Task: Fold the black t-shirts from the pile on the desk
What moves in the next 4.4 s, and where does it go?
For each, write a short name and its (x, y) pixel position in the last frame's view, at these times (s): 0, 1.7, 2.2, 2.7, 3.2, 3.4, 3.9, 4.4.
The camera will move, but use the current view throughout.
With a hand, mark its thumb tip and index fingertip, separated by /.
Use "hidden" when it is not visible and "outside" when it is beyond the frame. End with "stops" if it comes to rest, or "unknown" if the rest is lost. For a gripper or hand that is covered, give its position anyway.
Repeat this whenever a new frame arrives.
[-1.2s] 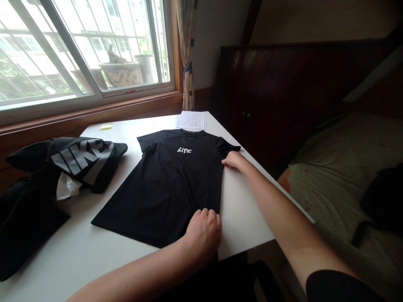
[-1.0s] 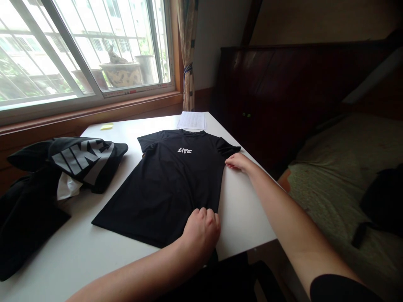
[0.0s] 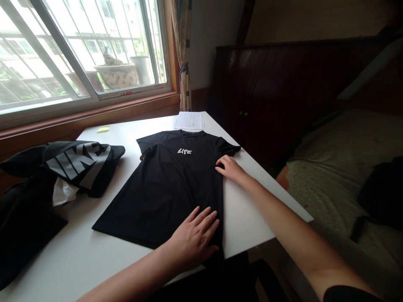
black t-shirt with white LIFE logo: (176, 182) (178, 184) (171, 177) (168, 175) (167, 179) stops
left hand: (219, 251)/(221, 222) (120, 200)/(113, 190) (109, 187)/(109, 185) (139, 208)/(142, 206) (163, 236)/(168, 235) (164, 235)/(168, 238) (161, 236)/(163, 233) (158, 233)/(161, 237)
right hand: (217, 167)/(217, 165) (229, 180)/(224, 171) (218, 166)/(215, 164) (211, 190)/(204, 188) (198, 225)/(202, 226) (196, 232)/(199, 232) (194, 240)/(196, 240) (173, 259)/(181, 241)

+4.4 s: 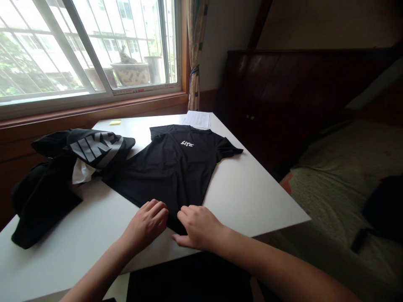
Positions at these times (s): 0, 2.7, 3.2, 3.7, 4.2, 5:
left hand: (164, 215)/(166, 219) (163, 218)/(164, 217) (190, 241)/(187, 246) (189, 244)/(191, 248) (194, 249)/(205, 245) (185, 248)/(198, 251)
right hand: (176, 238)/(184, 224) (208, 214)/(210, 219) (211, 216)/(210, 219) (216, 220)/(208, 218) (209, 191)/(210, 178) (225, 158)/(229, 156)

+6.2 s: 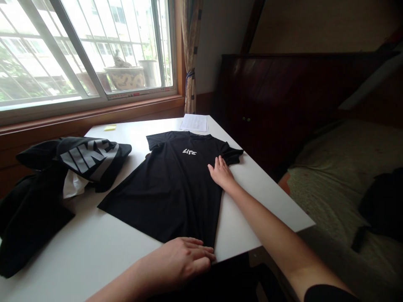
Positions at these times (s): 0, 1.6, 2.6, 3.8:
black t-shirt with white LIFE logo: (180, 182) (187, 192) stops
left hand: (207, 270)/(216, 275) (140, 169)/(142, 164) unknown
right hand: (210, 165)/(217, 158) (218, 170)/(222, 160) (220, 168)/(223, 157) (153, 174)/(152, 165)

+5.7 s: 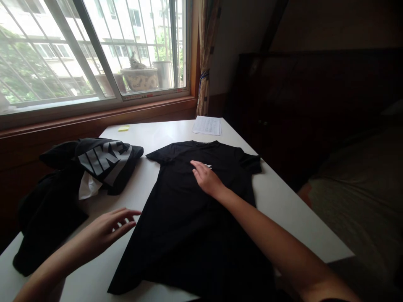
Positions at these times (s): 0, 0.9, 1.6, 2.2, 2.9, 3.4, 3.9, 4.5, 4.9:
black t-shirt with white LIFE logo: (196, 204) (199, 205) (199, 205) (188, 208) (187, 208) (187, 207) (190, 206) stops
right hand: (194, 171)/(189, 163) (248, 175)/(247, 171) (252, 200)/(252, 181) (241, 178)/(242, 178) (235, 178)/(236, 178) (233, 165)/(238, 167) (239, 161)/(239, 163) stops

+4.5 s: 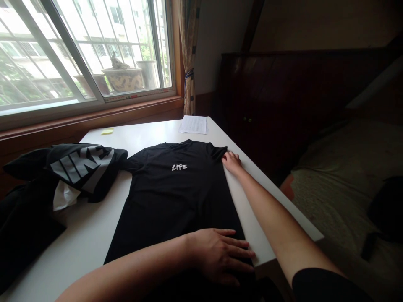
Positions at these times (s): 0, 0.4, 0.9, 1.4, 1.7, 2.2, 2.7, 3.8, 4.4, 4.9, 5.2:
black t-shirt with white LIFE logo: (178, 206) (178, 208) (179, 206) (182, 206) (183, 206) (189, 213) (194, 222) (189, 227) (189, 228) (188, 234) (189, 238)
left hand: (241, 290)/(255, 272) outside/(263, 300) (170, 208)/(178, 195) (141, 239)/(146, 219) (125, 240)/(126, 221) (133, 265)/(138, 243) outside/(147, 281) (128, 267)/(140, 257) (133, 257)/(142, 246) (128, 270)/(131, 269) (128, 257)/(130, 253)
right hand: (223, 158)/(223, 158) (223, 158)/(223, 157) (223, 157)/(223, 157) (214, 159)/(213, 156) (202, 182)/(202, 173) (212, 186)/(207, 174) (219, 198)/(214, 181) (240, 224)/(238, 201) (226, 185)/(222, 182) (221, 203)/(216, 200) (225, 211)/(219, 207)

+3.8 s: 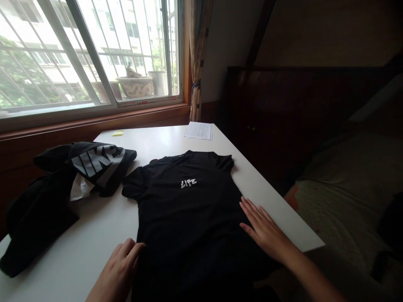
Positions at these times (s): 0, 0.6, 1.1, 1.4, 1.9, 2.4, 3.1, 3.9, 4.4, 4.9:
black t-shirt with white LIFE logo: (192, 225) (192, 226) (191, 231) (192, 234) (192, 237) (188, 233) (182, 232) (182, 230) stops
left hand: (135, 257)/(146, 249) (140, 248)/(149, 238) (135, 259)/(138, 258) (136, 247)/(137, 244) (135, 192)/(131, 181) (125, 183)/(124, 182) (110, 187)/(111, 179) (163, 175)/(158, 166) unknown
right hand: (242, 226)/(240, 203) (229, 188)/(225, 185) (223, 205)/(219, 202) (227, 212)/(222, 208) (222, 169)/(225, 162) (226, 164)/(229, 165) (224, 169)/(229, 170) (186, 172)/(189, 163) (194, 165)/(198, 156) (183, 179)/(187, 167)

